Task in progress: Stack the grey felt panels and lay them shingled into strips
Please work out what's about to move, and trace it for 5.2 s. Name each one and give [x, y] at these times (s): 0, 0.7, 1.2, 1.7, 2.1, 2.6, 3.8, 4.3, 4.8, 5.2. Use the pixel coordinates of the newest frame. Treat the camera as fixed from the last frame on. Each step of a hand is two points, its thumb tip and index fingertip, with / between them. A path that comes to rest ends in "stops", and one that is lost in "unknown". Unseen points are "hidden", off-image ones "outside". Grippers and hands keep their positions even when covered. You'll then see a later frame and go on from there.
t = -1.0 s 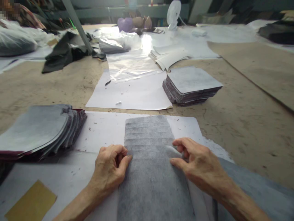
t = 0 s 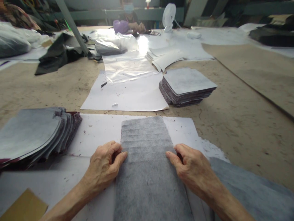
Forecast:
shingled strip of grey felt panels: [149, 172] [148, 173] [149, 174] [149, 173] [149, 174] [149, 174] [149, 177] [149, 177] [149, 168] [148, 161]
left hand: [125, 152]/[116, 160] [123, 155]/[122, 146] [131, 164]/[122, 160] [125, 159]/[116, 168] [124, 160]/[114, 168] [123, 160]/[115, 168] [126, 169]/[119, 168] [124, 164]/[116, 173] [124, 164]/[119, 159] [148, 174]/[141, 143]
right hand: [169, 151]/[180, 162] [173, 154]/[174, 148] [169, 163]/[179, 166] [173, 159]/[182, 171] [174, 161]/[182, 171] [173, 160]/[182, 171] [174, 169]/[178, 174] [174, 168]/[179, 176] [179, 169]/[176, 166] [154, 168]/[155, 146]

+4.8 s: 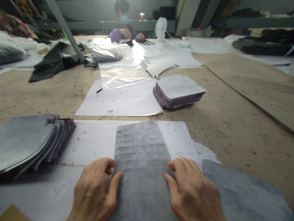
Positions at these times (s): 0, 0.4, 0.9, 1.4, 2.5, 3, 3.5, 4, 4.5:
shingled strip of grey felt panels: [143, 174] [142, 166] [143, 166] [142, 164] [142, 162] [140, 162] [142, 161] [142, 160] [142, 159]
left hand: [118, 171]/[113, 165] [143, 180]/[135, 148] [124, 138]/[126, 126] [124, 138]/[116, 141] [120, 138]/[113, 145] [120, 136]/[111, 144] [120, 135]/[113, 144] stops
right hand: [173, 172]/[170, 170] [149, 173]/[149, 150] [161, 134]/[158, 125] [159, 134]/[159, 130] [163, 152]/[170, 163] [164, 151]/[168, 161] [165, 150]/[167, 158] [165, 148]/[167, 160] [164, 147]/[168, 159]

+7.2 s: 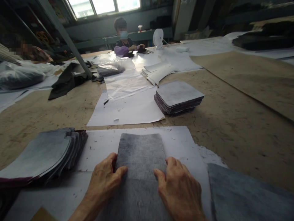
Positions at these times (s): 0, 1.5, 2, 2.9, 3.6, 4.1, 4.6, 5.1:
shingled strip of grey felt panels: [142, 178] [142, 176] [141, 180] [145, 189] [145, 189] [145, 187] [147, 187] [148, 187]
left hand: [123, 164]/[118, 157] [124, 151]/[119, 157] [135, 193]/[128, 160] [141, 206]/[132, 169] [140, 205]/[132, 169] outside/[141, 183] stops
right hand: [164, 168]/[166, 164] [162, 154]/[164, 159] [154, 184]/[159, 160] [164, 174]/[169, 185] [165, 171]/[167, 174] [162, 182]/[160, 171] [160, 176]/[165, 178] [165, 174]/[167, 183]

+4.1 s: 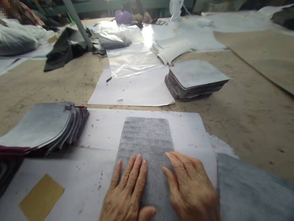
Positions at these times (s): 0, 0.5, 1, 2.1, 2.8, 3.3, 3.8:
shingled strip of grey felt panels: [151, 169] [151, 169] [152, 169] [148, 171] [145, 172] [146, 172] [148, 158]
left hand: [152, 204]/[146, 164] [154, 205]/[146, 166] [152, 205]/[147, 166] [132, 174]/[136, 157] [124, 161]/[120, 162] [124, 157]/[118, 164] [122, 150]/[113, 141]
right hand: [170, 167]/[168, 156] [166, 160]/[171, 162] [171, 159]/[172, 167] [173, 178]/[166, 163] [171, 175]/[174, 177] [172, 169]/[177, 183] [181, 159]/[184, 155]

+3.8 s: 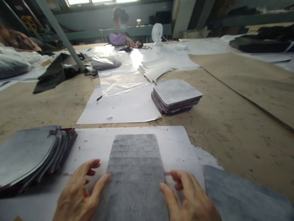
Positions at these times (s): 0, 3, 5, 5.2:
shingled strip of grey felt panels: [136, 179] [134, 217] [134, 186] [134, 186]
left hand: [108, 174]/[99, 164] outside [119, 143]/[116, 133] [121, 142]/[117, 136]

